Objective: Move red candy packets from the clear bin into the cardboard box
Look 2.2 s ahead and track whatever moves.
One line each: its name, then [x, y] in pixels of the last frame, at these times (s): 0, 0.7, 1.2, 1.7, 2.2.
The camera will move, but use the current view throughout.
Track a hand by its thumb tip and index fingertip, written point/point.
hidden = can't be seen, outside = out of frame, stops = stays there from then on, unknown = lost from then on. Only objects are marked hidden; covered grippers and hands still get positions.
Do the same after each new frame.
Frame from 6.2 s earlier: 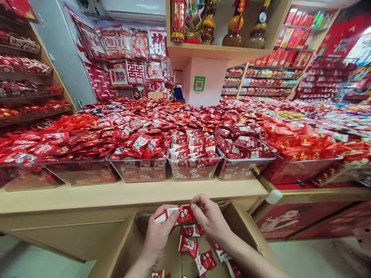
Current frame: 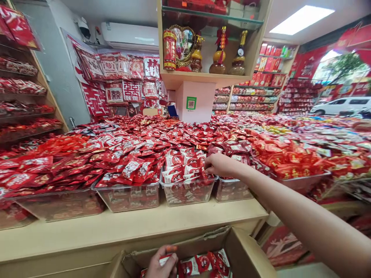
left hand: [178, 253]/[176, 251] [179, 256]/[177, 254] [179, 257]/[178, 254] [165, 243]/[163, 232] [170, 244]/[170, 232]
right hand: [207, 171]/[205, 172] [211, 172]/[209, 170] [198, 177]/[201, 177] [180, 235]/[182, 240] [176, 256]/[180, 256]

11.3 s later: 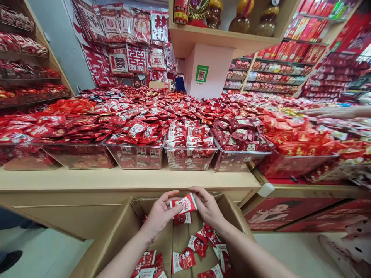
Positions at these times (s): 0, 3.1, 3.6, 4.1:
right hand: [194, 194]/[190, 191] [186, 229]/[184, 231] [184, 227]/[185, 228] [182, 203]/[183, 210]

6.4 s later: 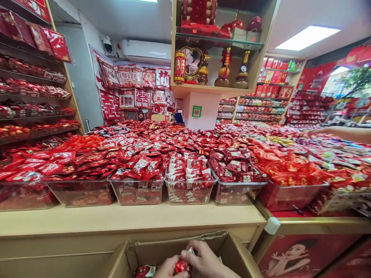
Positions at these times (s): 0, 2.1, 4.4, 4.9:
red-and-white candy packet: [183, 265] [183, 253] hidden hidden
right hand: [183, 251]/[187, 258] [183, 275]/[183, 248] unknown

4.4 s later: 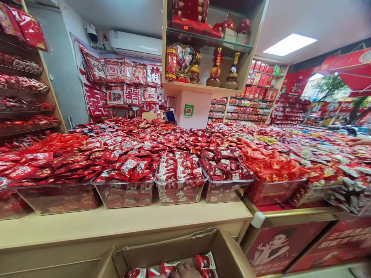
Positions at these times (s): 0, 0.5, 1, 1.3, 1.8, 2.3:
red-and-white candy packet: hidden hidden [166, 261] [166, 253] [165, 246] [164, 243]

